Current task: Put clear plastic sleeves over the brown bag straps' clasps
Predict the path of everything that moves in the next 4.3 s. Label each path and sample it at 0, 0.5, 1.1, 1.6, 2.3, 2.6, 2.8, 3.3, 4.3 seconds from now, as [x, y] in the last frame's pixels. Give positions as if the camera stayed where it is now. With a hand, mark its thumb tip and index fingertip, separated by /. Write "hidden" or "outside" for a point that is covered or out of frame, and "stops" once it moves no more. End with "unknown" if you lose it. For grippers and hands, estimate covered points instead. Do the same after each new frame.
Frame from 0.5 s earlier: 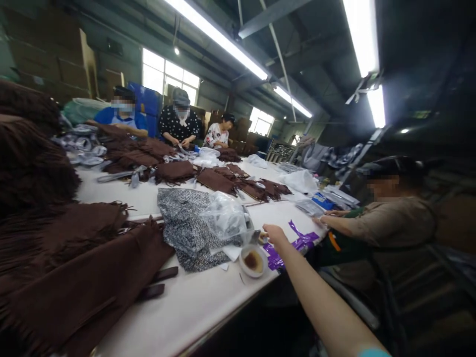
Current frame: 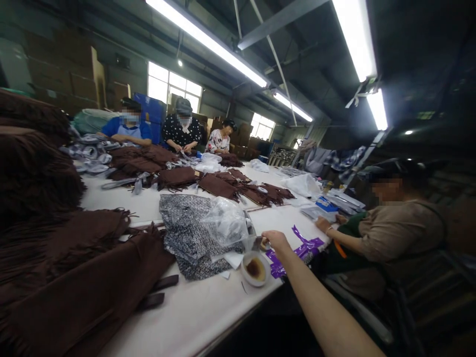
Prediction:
brown fringed suede bag: hidden [93, 301] [86, 311] [93, 311] [91, 317] [95, 314] [87, 319] [90, 316] [101, 312]
right hand: [263, 235]/[264, 239] [253, 251]/[255, 258] outside outside outside outside outside outside outside

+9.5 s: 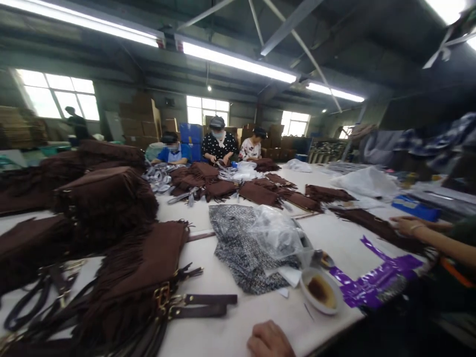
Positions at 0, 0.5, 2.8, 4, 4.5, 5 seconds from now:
brown fringed suede bag: [149, 266] [149, 266] [150, 272] hidden hidden [156, 276]
clear plastic sleeve: hidden hidden hidden hidden [285, 233] [268, 276]

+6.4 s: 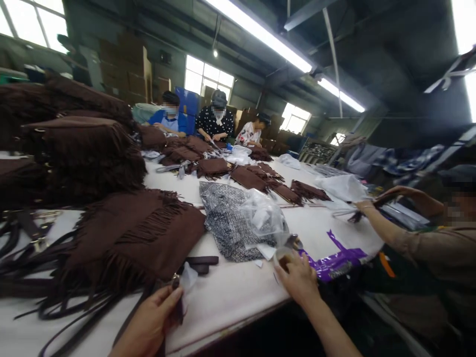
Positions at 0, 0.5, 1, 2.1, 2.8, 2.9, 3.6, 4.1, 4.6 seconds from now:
clear plastic sleeve: [187, 281] [188, 286] [203, 313] [187, 322] [173, 315] [172, 317] [172, 318] [174, 315] [170, 317]
left hand: [188, 290]/[185, 292] [187, 292]/[187, 299] [175, 279]/[176, 281] [165, 282]/[170, 285] [162, 292]/[170, 289] [161, 298]/[168, 297] [165, 293]/[169, 302] [164, 295]/[165, 303] [162, 299]/[167, 296]
right hand: [280, 264]/[286, 266] [187, 271]/[192, 287] [202, 304]/[208, 315] [185, 302]/[193, 311] [165, 286]/[177, 297] [164, 288]/[176, 297] [166, 287]/[169, 296] [170, 288]/[170, 294] [169, 297]/[166, 303]

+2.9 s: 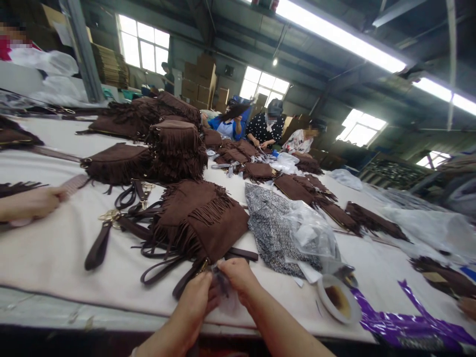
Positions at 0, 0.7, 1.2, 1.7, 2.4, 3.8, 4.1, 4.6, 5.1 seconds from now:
brown fringed suede bag: [204, 220] [205, 221] [204, 221] [205, 220] [204, 221] [204, 222] [207, 224] [207, 227] [210, 229]
clear plastic sleeve: [222, 290] [223, 290] [223, 289] [220, 289] [221, 288] [222, 292] [218, 302] [215, 311] [207, 296]
left hand: [216, 270]/[220, 272] [221, 267]/[220, 276] [218, 269]/[217, 276] [217, 272]/[219, 270] [210, 276]/[208, 270] [218, 277]/[219, 284] [220, 280]/[221, 295] [221, 287]/[223, 294] [213, 290]/[215, 300]
right hand: [217, 263]/[226, 275] [222, 263]/[221, 272] [222, 265]/[221, 270] [221, 272]/[217, 277] [222, 269]/[219, 276] [223, 271]/[221, 279] [221, 280]/[218, 288] [224, 296]/[212, 294] [225, 289]/[210, 296]

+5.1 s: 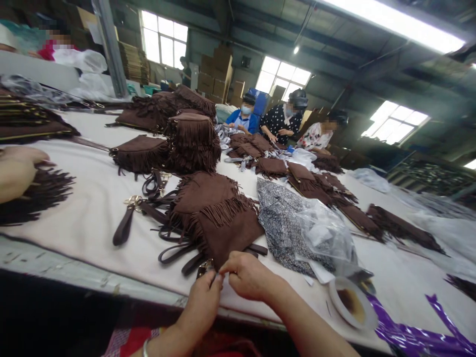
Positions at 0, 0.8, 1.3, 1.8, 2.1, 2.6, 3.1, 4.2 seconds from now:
brown fringed suede bag: [221, 218] hidden hidden hidden [226, 223] [222, 227] stops
clear plastic sleeve: [216, 280] hidden hidden hidden [214, 280] [210, 285] [208, 286] [214, 290]
right hand: [234, 275]/[219, 280] [386, 259]/[374, 259] unknown

